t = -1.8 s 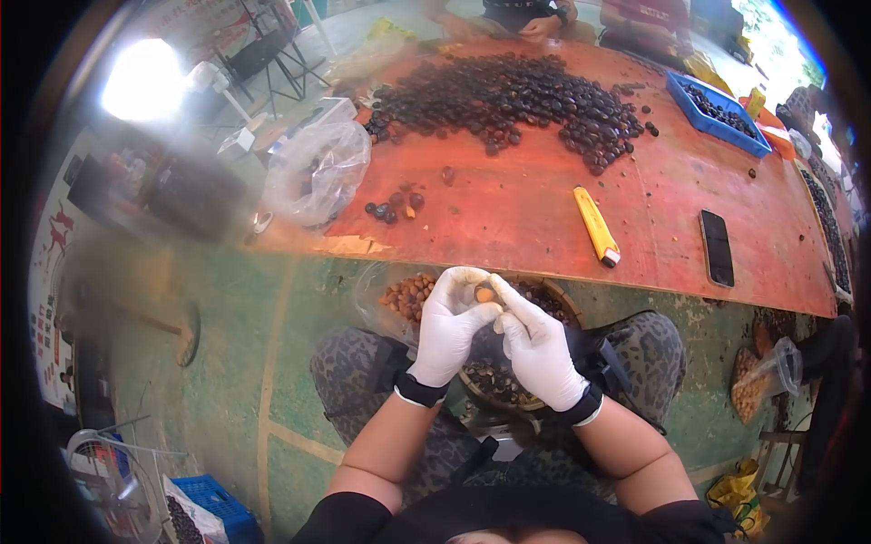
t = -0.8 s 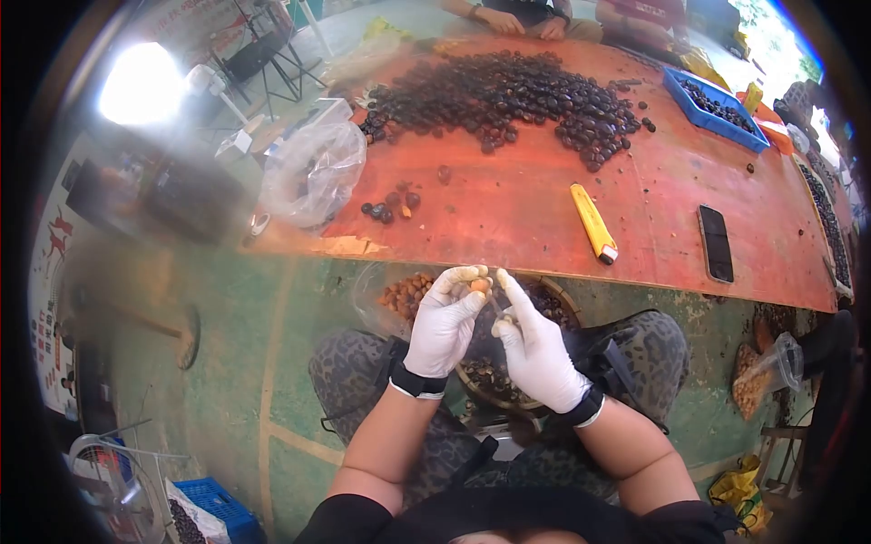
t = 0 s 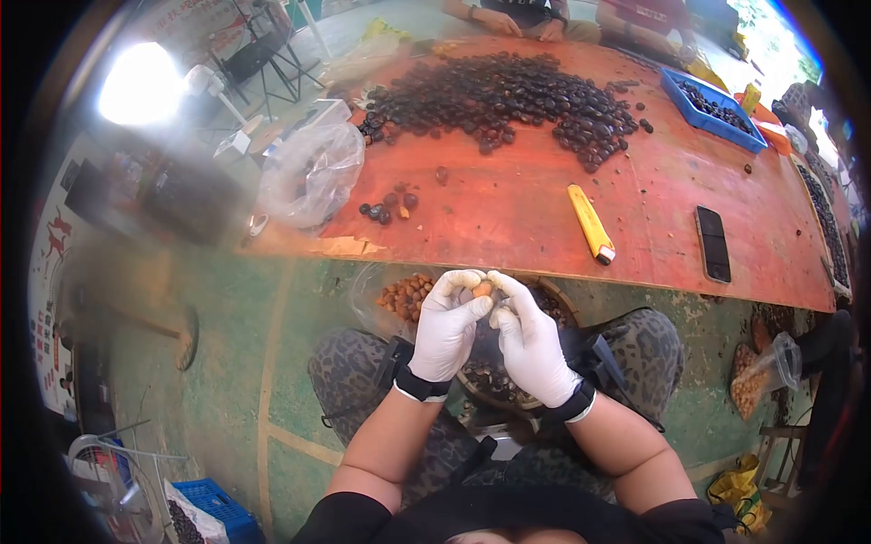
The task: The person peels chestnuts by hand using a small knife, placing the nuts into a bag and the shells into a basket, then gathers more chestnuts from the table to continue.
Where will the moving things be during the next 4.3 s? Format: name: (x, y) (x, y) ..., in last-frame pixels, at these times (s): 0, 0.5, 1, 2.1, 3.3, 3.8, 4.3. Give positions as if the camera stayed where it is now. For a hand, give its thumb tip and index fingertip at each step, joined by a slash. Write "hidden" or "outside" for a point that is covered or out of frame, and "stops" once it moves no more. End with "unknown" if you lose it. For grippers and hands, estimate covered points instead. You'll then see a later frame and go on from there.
small wooden-handled knife: (498, 309) (503, 308) (518, 303) (502, 314) stops
partly peeled chestnut: (482, 288) (483, 290) (447, 293) (478, 283) (479, 295) (481, 297) (485, 307)
left hand: (484, 302)/(473, 279) (479, 294)/(477, 270) (453, 304)/(460, 284) (473, 296)/(470, 262) (474, 303)/(477, 281) (482, 307)/(484, 285) (488, 327)/(498, 311)
right hand: (501, 315)/(494, 274) (504, 317)/(498, 279) (519, 309)/(511, 280) (503, 326)/(500, 276) (504, 329)/(497, 283) (500, 324)/(491, 280) (509, 315)/(500, 277)

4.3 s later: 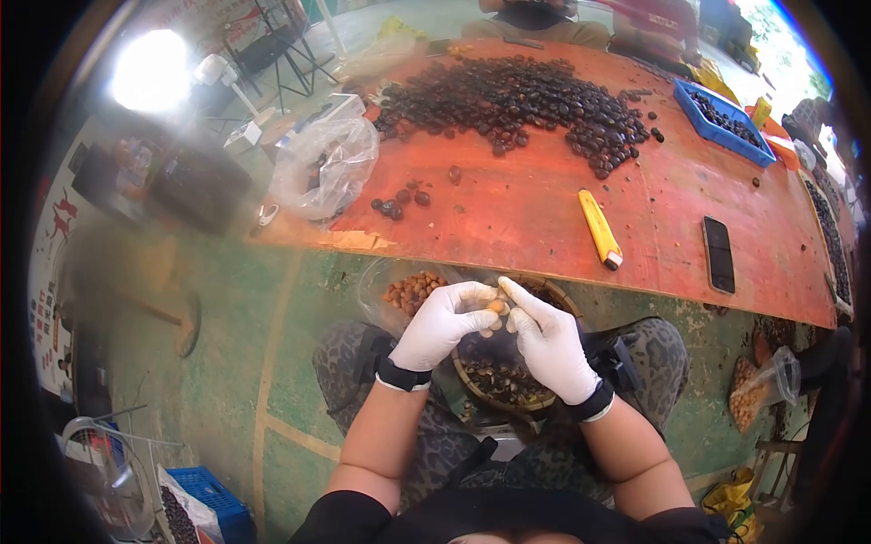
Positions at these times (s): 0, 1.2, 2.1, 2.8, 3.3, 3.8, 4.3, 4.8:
small wooden-handled knife: (512, 313) (507, 309) hidden (512, 316) (532, 316) (503, 319) stops
dark brown chestnut: (422, 199) (422, 199) hidden (490, 290) (499, 297) (488, 290) stops
left hand: (496, 326)/(506, 310) (493, 298)/(497, 277) (420, 204)/(431, 186) (497, 304)/(489, 274) (497, 308)/(497, 280) (495, 306)/(491, 278) (499, 306)/(495, 286) (500, 307)/(498, 288)
right hand: (517, 315)/(510, 277) (511, 316)/(504, 277) (514, 329)/(506, 301) (508, 326)/(501, 277) (534, 289)/(525, 259) (509, 316)/(500, 278) stops

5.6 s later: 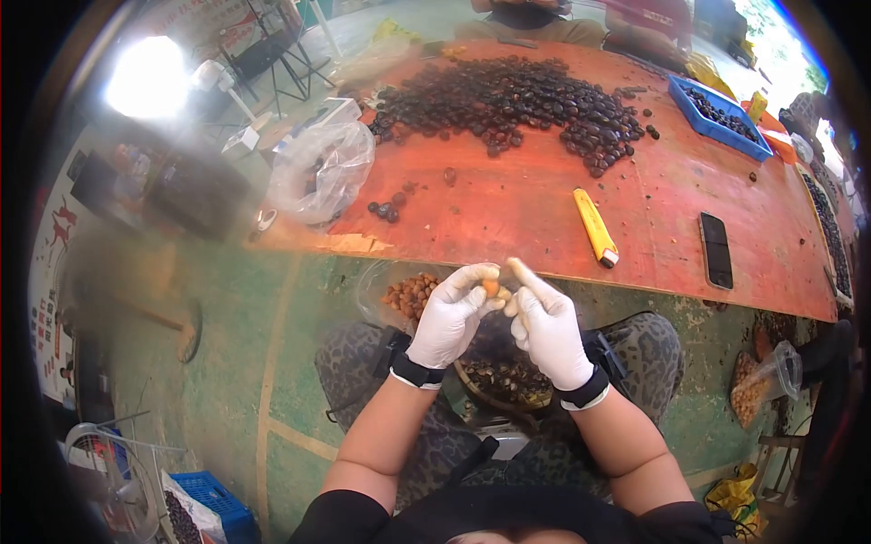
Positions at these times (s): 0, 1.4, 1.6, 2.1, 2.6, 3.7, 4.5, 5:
small wooden-handled knife: (514, 303) (509, 308) (531, 310) (501, 310) (513, 305) (498, 306) hidden hidden
left hand: (481, 289)/(490, 268) (487, 294)/(490, 277) (481, 286)/(487, 268) (485, 292)/(482, 274) (484, 295)/(479, 267) (484, 292)/(481, 272) (427, 224)/(418, 201) (471, 190)/(474, 171)
right hand: (522, 291)/(515, 260) (511, 301)/(496, 274) (527, 290)/(514, 264) (503, 313)/(495, 269) (513, 302)/(503, 270) (499, 305)/(490, 272) (508, 323)/(503, 301) (519, 325)/(524, 307)

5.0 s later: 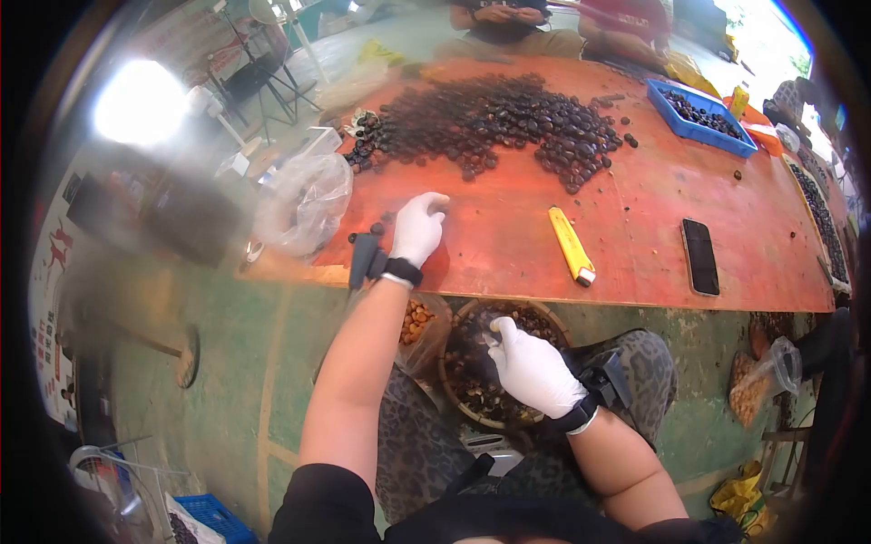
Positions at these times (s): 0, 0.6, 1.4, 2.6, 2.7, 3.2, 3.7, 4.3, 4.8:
dark brown chestnut: (437, 208) (440, 303) (452, 319) (447, 316) (449, 317) (452, 318) (454, 313) (454, 319) (453, 322)
left hand: (446, 216)/(449, 197) (436, 311)/(437, 278) (463, 326)/(458, 301) (446, 322)/(454, 298) (451, 325)/(456, 297) (458, 328)/(459, 301) (459, 320)/(459, 297) (462, 331)/(464, 313) (458, 322)/(461, 302)
right hand: (495, 350)/(500, 331) (486, 349)/(484, 320) (480, 343)/(470, 304) (491, 332)/(489, 298) (480, 345)/(478, 303) (477, 344)/(468, 301) (476, 331)/(469, 295) (482, 326)/(471, 296) (483, 340)/(467, 301)

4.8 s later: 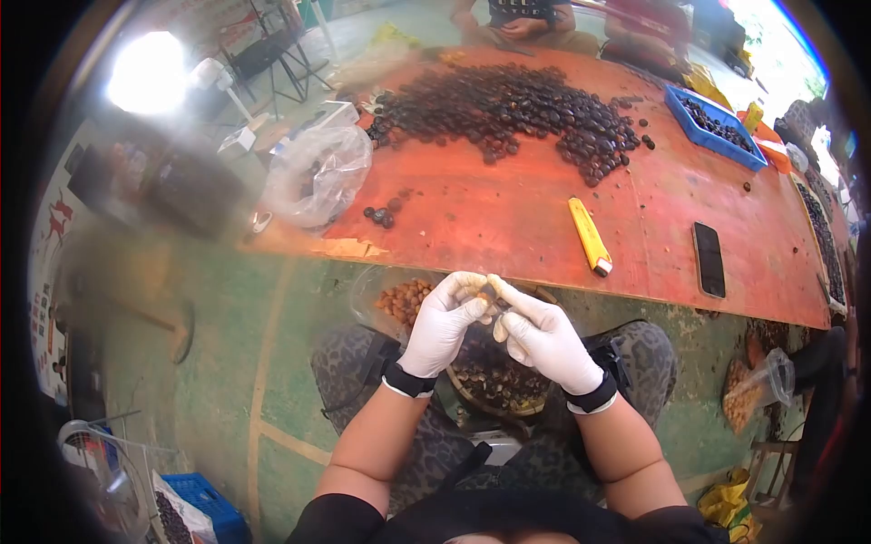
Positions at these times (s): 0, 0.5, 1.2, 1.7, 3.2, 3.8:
small wooden-handled knife: (502, 318) (520, 321) (510, 309) (493, 308) (517, 300) hidden
dark brown chestnut: (480, 299) (485, 291) (474, 293) (472, 290) (431, 282) hidden
left hand: (481, 300)/(485, 280) (482, 292)/(490, 270) (474, 301)/(468, 281) (482, 303)/(461, 284) (436, 291)/(441, 264) (400, 229)/(383, 217)
right hand: (507, 320)/(491, 280) (522, 295)/(500, 277) (506, 313)/(507, 294) (492, 319)/(495, 271) (518, 303)/(513, 264) (512, 326)/(506, 297)

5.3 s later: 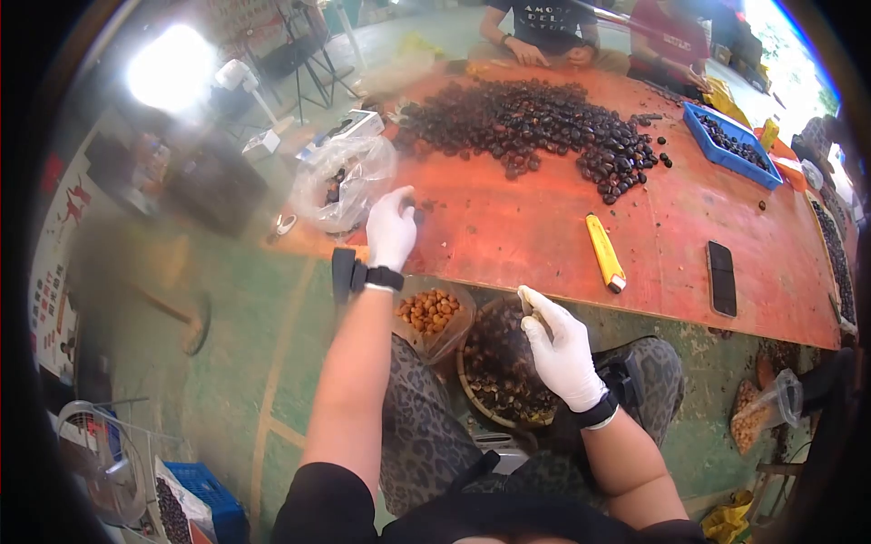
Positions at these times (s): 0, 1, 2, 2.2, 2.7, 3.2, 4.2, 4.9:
small wooden-handled knife: (532, 316) (538, 312) (524, 326) (520, 323) (518, 326) (512, 320) hidden (521, 323)
dark brown chestnut: (407, 201) (479, 250) (496, 299) (497, 302) (497, 301) (494, 300) hidden (501, 300)
left hand: (409, 208)/(409, 189) (479, 264)/(478, 241) (502, 314)/(501, 282) (503, 317)/(503, 288) (503, 316)/(503, 289) (499, 312)/(499, 291) (507, 347)/(504, 338) (499, 312)/(503, 286)
right hand: (528, 322)/(524, 289) (533, 320)/(531, 286) (513, 337)/(511, 294) (512, 332)/(512, 290) (515, 332)/(511, 291) (515, 324)/(509, 289) (530, 333)/(510, 296) (516, 333)/(515, 283)

